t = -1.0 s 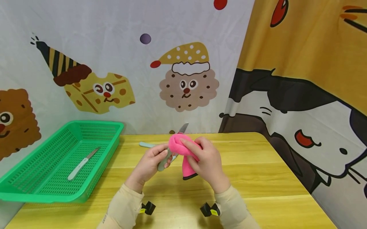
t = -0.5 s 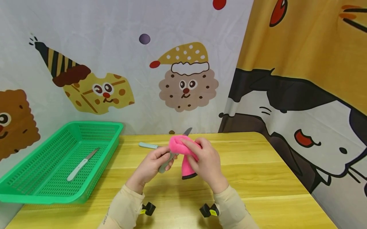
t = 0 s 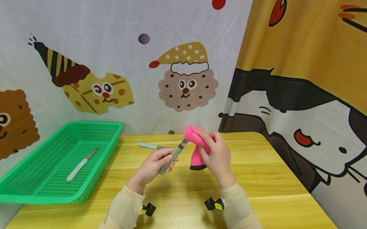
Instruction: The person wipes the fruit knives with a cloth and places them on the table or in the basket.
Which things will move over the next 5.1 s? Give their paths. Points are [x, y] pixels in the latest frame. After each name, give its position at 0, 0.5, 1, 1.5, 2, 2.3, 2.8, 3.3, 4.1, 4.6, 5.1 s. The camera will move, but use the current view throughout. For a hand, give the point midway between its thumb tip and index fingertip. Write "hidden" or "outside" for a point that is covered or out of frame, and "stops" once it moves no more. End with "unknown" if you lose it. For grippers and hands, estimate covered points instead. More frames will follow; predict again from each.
pink cloth: [197, 146] [207, 143] [208, 142] [199, 145] [182, 154] [187, 149] [201, 141] [188, 148] [191, 146] [202, 141] [196, 143]
gray-green handled fruit knife: [178, 150] [172, 147] [161, 135] [163, 135] [170, 148] [172, 145] [172, 142] [167, 140] [173, 143] [173, 142] [169, 140]
left hand: [177, 154] [172, 148] [160, 139] [159, 138] [169, 147] [172, 146] [169, 143] [164, 141] [171, 144] [169, 144] [168, 142]
right hand: [200, 139] [211, 134] [212, 133] [202, 137] [184, 147] [191, 143] [205, 134] [191, 142] [195, 140] [206, 134] [199, 137]

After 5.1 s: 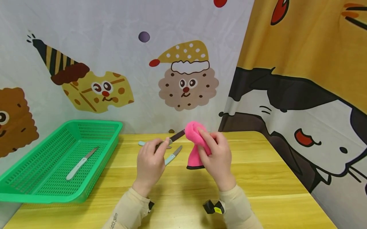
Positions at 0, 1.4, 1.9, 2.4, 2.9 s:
pink cloth: [196, 144] [203, 142] [210, 139] stops
gray-green handled fruit knife: [170, 141] [174, 143] [173, 142] [161, 122] [127, 108]
left hand: [168, 143] [172, 145] [170, 143] [157, 124] [124, 110]
right hand: [200, 137] [208, 134] [216, 130] stops

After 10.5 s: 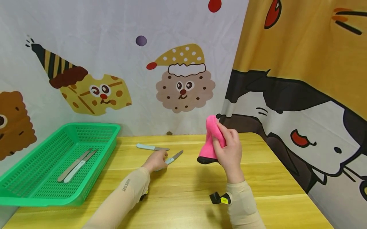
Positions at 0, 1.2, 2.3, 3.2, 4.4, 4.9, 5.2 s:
pink cloth: [210, 139] [207, 140] [184, 154] [199, 145] [183, 152] [189, 150] [200, 144]
light blue handled fruit knife: [170, 160] [168, 137] [174, 156] [178, 152] [174, 153] [176, 153] [179, 153]
left hand: [167, 161] [170, 141] [178, 154] [179, 158] [175, 156] [179, 158] [180, 159]
right hand: [217, 130] [214, 132] [184, 149] [202, 138] [185, 147] [190, 144] [203, 138]

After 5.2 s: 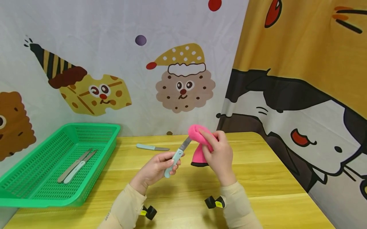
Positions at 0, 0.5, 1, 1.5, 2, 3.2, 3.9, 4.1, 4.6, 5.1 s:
pink cloth: [201, 144] [206, 140] [192, 146] [183, 153] [189, 149] [210, 140] [204, 142] [201, 143] [183, 152] [184, 152]
light blue handled fruit knife: [179, 153] [172, 147] [172, 147] [173, 155] [176, 153] [162, 140] [158, 135] [160, 137] [167, 141] [170, 144]
left hand: [180, 159] [174, 152] [173, 152] [175, 157] [178, 158] [164, 145] [154, 138] [155, 139] [162, 144] [167, 146]
right hand: [204, 137] [211, 133] [194, 141] [182, 148] [191, 144] [215, 131] [209, 133] [204, 135] [185, 146] [186, 146]

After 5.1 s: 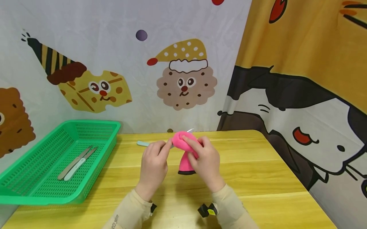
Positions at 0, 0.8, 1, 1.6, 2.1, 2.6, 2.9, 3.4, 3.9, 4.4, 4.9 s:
pink cloth: [186, 150] [205, 141] [203, 141] [180, 157] [184, 154] [196, 146] [204, 143] [205, 141] [187, 152] stops
right hand: [188, 144] [209, 133] [206, 134] [180, 149] [184, 147] [199, 138] [209, 133] [209, 132] [189, 144] [184, 148] [188, 146]

